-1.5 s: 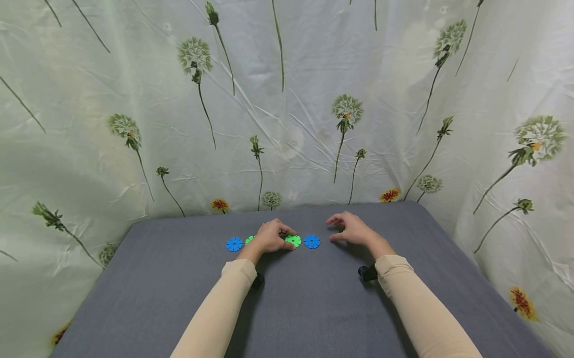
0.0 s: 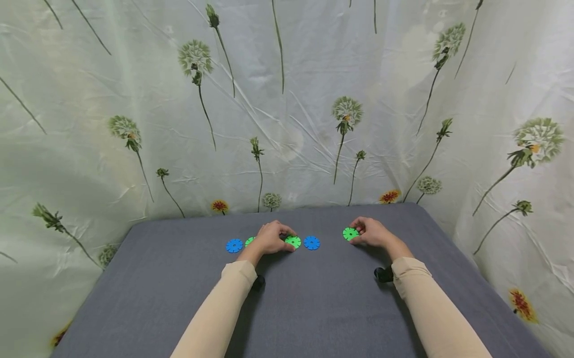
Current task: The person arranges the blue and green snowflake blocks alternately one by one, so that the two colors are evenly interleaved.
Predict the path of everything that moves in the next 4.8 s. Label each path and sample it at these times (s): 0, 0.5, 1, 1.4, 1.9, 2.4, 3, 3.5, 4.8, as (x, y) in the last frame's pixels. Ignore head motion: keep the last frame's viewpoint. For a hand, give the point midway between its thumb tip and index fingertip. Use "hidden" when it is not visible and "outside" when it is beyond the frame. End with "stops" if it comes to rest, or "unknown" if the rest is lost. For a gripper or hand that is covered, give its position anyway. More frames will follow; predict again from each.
green snowflake block: (351, 234) (351, 234) (351, 234) (352, 234) (352, 232) (353, 233) (353, 235) (345, 237) (331, 242)
left hand: (294, 244) (294, 244) (310, 245) stops
right hand: (349, 238) (350, 237) (351, 238) (351, 236) (350, 235) (349, 235) (349, 238) (342, 239) (328, 243)

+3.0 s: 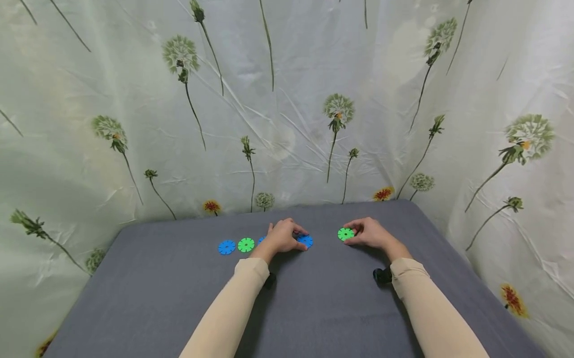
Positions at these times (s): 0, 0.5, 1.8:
green snowflake block: (346, 234) (338, 236) (325, 241)
right hand: (342, 236) (335, 238) (321, 243)

